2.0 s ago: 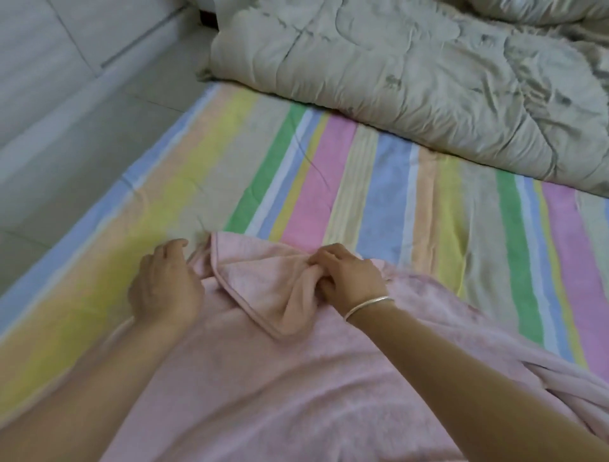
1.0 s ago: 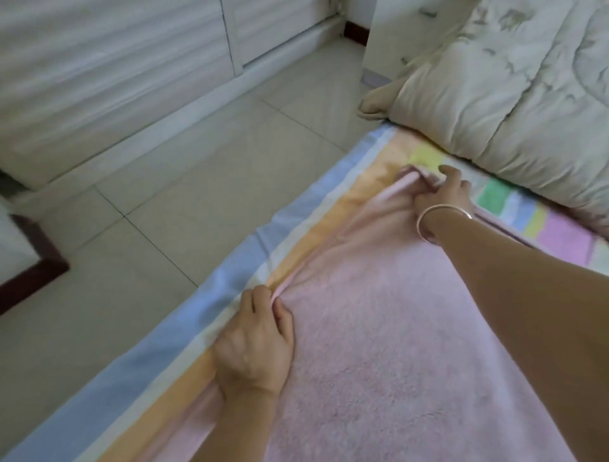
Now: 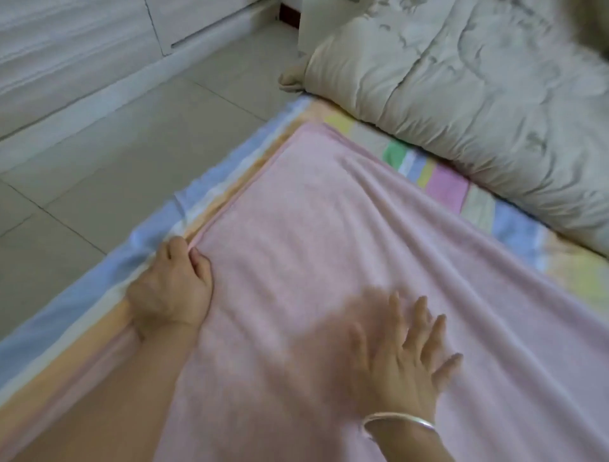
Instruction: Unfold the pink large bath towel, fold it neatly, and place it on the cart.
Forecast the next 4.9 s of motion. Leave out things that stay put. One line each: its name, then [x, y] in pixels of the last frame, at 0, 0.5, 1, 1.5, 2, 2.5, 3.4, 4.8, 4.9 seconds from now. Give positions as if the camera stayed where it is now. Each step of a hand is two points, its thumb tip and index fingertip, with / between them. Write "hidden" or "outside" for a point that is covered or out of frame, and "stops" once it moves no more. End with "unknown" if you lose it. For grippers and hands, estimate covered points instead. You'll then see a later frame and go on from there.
pink bath towel: [328, 314] [487, 457] outside outside outside outside outside outside outside
left hand: [193, 256]/[181, 263] [377, 331]/[388, 301] outside outside outside [545, 453]/[508, 393] outside unknown
right hand: [351, 323]/[394, 291] [554, 432]/[555, 381] outside outside outside outside/[596, 416] outside unknown

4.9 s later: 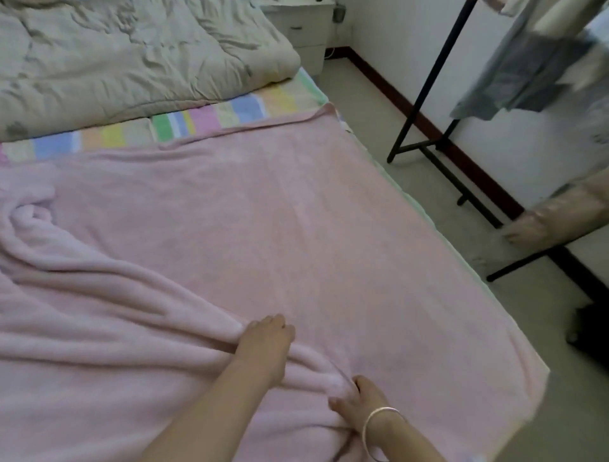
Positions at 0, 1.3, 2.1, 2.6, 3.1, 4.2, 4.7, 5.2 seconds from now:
pink bath towel: [243, 286] [381, 236] [378, 245] [380, 274] [323, 327] [249, 378] [176, 437] [222, 366]
left hand: [278, 347]/[290, 330] [433, 249]/[432, 248] [431, 241]/[432, 232] [403, 383]/[399, 362] outside outside outside outside
right hand: [327, 398]/[342, 391] [505, 339]/[523, 353] [519, 343]/[528, 353] [519, 378]/[523, 408] [480, 416]/[488, 436] outside outside outside/[262, 435]

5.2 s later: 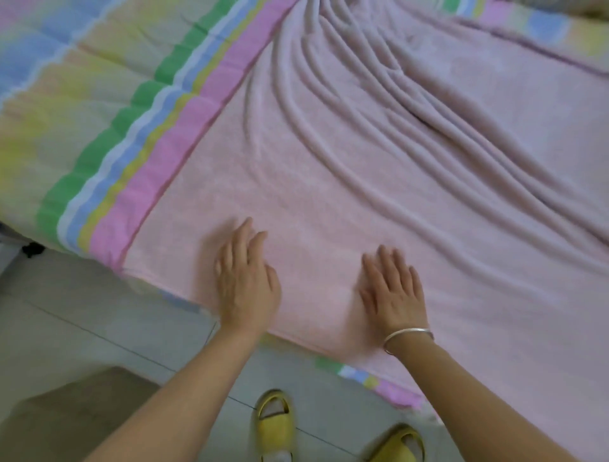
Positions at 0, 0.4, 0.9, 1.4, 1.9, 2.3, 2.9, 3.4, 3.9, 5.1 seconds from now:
pink bath towel: [400, 186] [455, 181] [482, 186] [415, 165] [483, 123] [478, 140] [469, 138] [473, 152] [497, 144] [505, 142]
left hand: [263, 267]/[264, 237] [492, 256]/[499, 233] [565, 221]/[556, 207] [513, 148]/[501, 132] [554, 121]/[523, 118] [583, 117]/[570, 103] [517, 71]/[509, 74] [534, 42]/[528, 45] [536, 65]/[529, 63] [542, 48]/[546, 54]
right hand: [366, 292]/[368, 261] outside/[602, 378] outside [521, 142]/[497, 156] outside/[608, 111] [601, 92]/[596, 99] [601, 50]/[593, 36] [565, 87]/[554, 99] [595, 74]/[603, 82] [600, 64]/[608, 72]

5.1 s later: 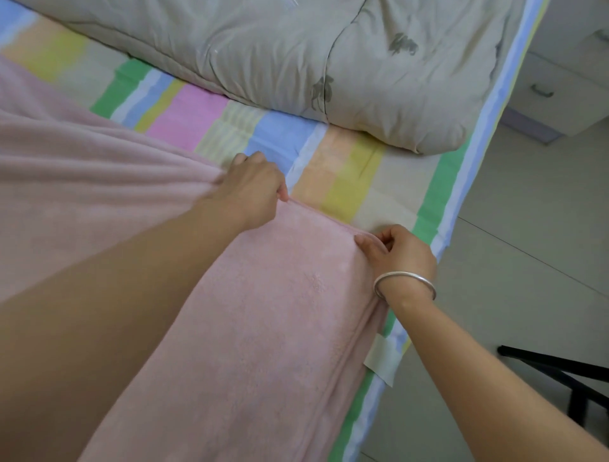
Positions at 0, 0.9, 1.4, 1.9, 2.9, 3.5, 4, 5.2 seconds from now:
pink bath towel: [190, 343] [84, 350] [101, 353] [114, 322] [22, 440] [35, 449] outside [2, 395]
left hand: [274, 187]/[290, 193] outside outside [280, 382]/[273, 397] outside outside outside outside
right hand: [362, 230]/[377, 244] [349, 325]/[358, 325] [364, 323]/[372, 323] [383, 245]/[388, 250] outside outside outside outside

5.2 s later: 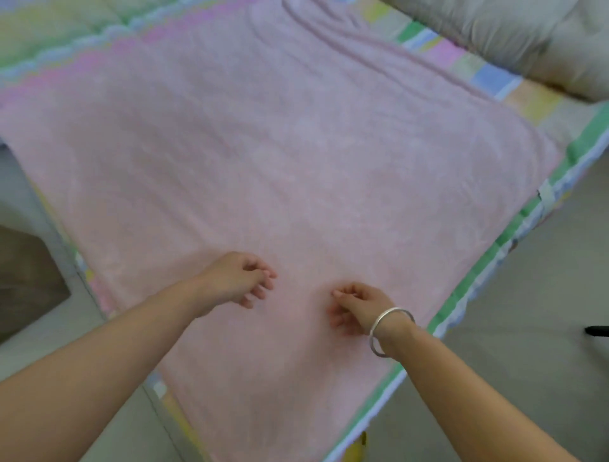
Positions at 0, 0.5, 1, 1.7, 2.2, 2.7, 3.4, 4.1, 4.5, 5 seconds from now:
pink bath towel: [271, 195] [271, 195] [271, 195] [316, 125] [314, 118] [312, 109] [315, 121] [312, 128] [271, 160] [254, 173]
left hand: [265, 273]/[273, 277] [230, 117]/[242, 110] [250, 54]/[255, 37] [251, 46]/[251, 31] [251, 47]/[250, 31] [251, 48]/[250, 30] [251, 45]/[251, 29] [253, 47]/[251, 27] [209, 36]/[213, 17] [204, 27]/[200, 40]
right hand: [332, 295]/[334, 298] [297, 139]/[327, 132] [287, 71]/[308, 61] [321, 9]/[330, 10] outside/[319, 5] outside [340, 13]/[349, 7] [330, 24]/[331, 20] [231, 72]/[229, 71] [200, 89]/[202, 92]

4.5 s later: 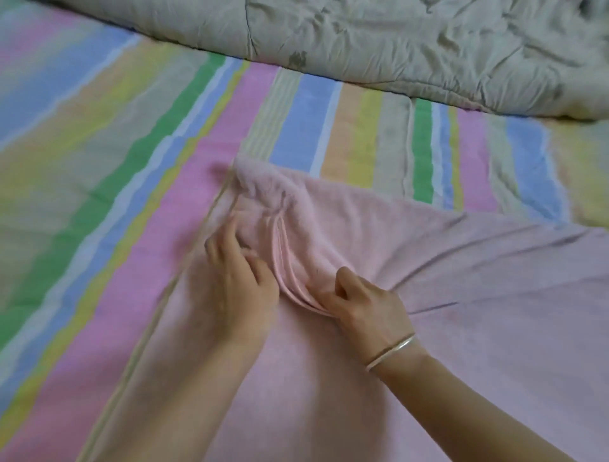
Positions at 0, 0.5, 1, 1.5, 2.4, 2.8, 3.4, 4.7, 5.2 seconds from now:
pink bath towel: [371, 338] [377, 384] [374, 423] [392, 454] [403, 422] [430, 400] [469, 403] [434, 432] [414, 437]
left hand: [249, 253]/[234, 217] [249, 252]/[218, 258] [164, 361]/[160, 353] [133, 432]/[111, 442] outside/[547, 439] outside/[598, 369] [548, 357]/[566, 318] [572, 452]/outside outside/[608, 450]
right hand: [337, 299]/[321, 293] [354, 388]/[346, 383] [395, 350]/[393, 358] [397, 459]/[398, 457] outside/[605, 395] outside outside outside outside

